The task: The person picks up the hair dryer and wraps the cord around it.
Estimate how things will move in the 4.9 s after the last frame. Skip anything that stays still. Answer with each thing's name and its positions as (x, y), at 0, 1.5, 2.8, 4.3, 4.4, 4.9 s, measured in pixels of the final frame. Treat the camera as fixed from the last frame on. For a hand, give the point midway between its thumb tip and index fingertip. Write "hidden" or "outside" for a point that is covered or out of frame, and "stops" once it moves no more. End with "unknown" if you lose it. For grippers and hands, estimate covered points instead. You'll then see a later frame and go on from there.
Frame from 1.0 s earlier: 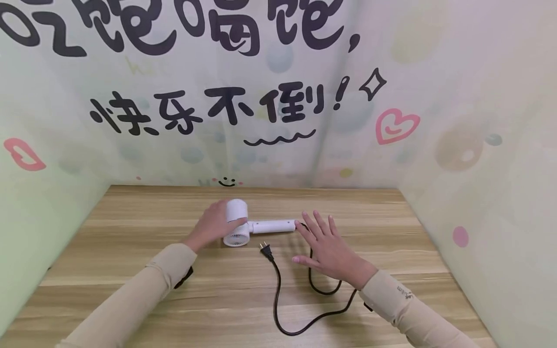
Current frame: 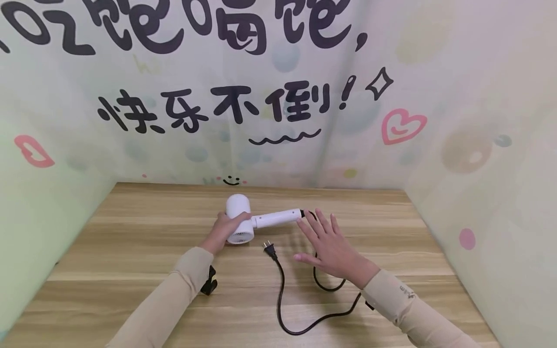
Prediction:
white hair dryer with black cord: (249, 221) (242, 215) (249, 216) (260, 227) stops
left hand: (240, 216) (234, 202) (243, 203) (255, 212) stops
right hand: (296, 237) (319, 230) (307, 230) (269, 243) (270, 248) (276, 250)

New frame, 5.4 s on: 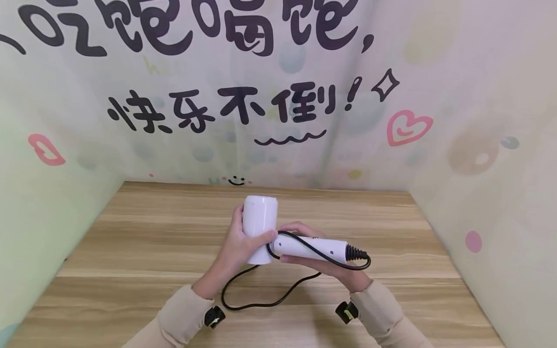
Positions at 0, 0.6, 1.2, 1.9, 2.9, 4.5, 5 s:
white hair dryer with black cord: (269, 238) (275, 241) (269, 235) (276, 238) (263, 228) (267, 233) (272, 244)
left hand: (261, 216) (271, 221) (265, 216) (271, 219) (257, 214) (258, 215) (266, 226)
right hand: (280, 244) (292, 251) (299, 233) (313, 209) (290, 244) unknown

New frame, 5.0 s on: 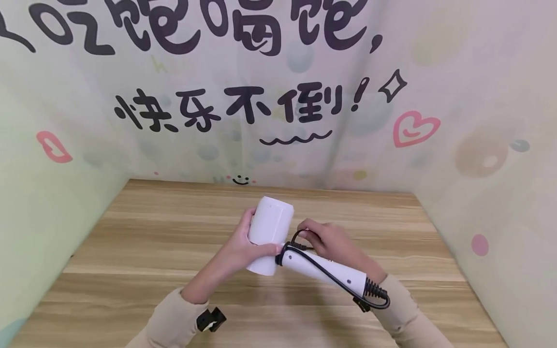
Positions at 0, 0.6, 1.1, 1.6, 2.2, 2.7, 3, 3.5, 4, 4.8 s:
white hair dryer with black cord: (278, 245) (275, 248) (274, 246) (278, 241) (276, 230) (277, 230) (267, 220) (265, 221) (275, 243) (278, 265)
left hand: (272, 227) (273, 230) (270, 227) (273, 223) (269, 215) (271, 216) (260, 206) (255, 203) (273, 222) (282, 247)
right hand: (299, 235) (303, 235) (304, 235) (310, 237) (312, 251) (300, 255) (284, 264) (282, 258) unknown

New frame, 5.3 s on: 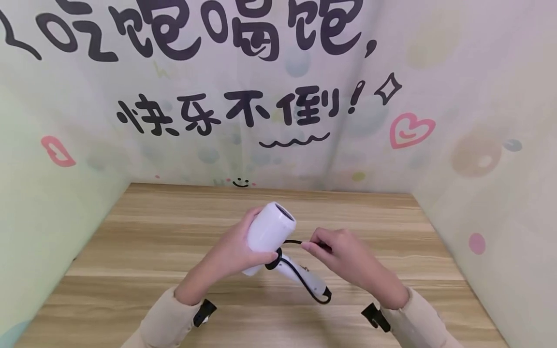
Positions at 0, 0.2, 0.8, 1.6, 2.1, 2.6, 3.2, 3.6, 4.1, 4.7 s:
white hair dryer with black cord: (271, 247) (270, 239) (267, 227) (274, 224) (274, 230) (272, 243) (276, 272) (271, 255) (272, 242) (265, 227)
left hand: (271, 229) (269, 223) (265, 214) (266, 208) (265, 211) (268, 221) (282, 254) (276, 239) (272, 223) (259, 210)
right hand: (307, 250) (306, 245) (298, 245) (283, 263) (286, 262) (290, 263) (319, 242) (329, 247) (312, 258) (289, 275)

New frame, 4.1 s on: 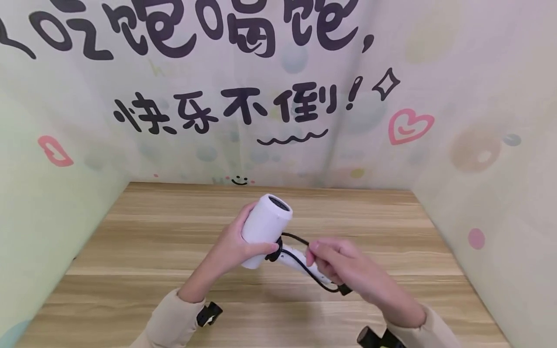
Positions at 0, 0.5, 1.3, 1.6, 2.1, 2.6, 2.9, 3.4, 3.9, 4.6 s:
white hair dryer with black cord: (270, 240) (262, 225) (269, 230) (271, 240) (271, 262) (269, 252) (268, 248) (264, 245) (264, 244) hidden
left hand: (269, 221) (256, 208) (261, 213) (265, 220) (275, 239) (269, 234) (264, 230) (258, 225) (261, 230) unknown
right hand: (308, 255) (286, 273) (279, 261) (280, 257) (293, 264) (292, 255) (288, 254) (284, 252) (288, 248) unknown

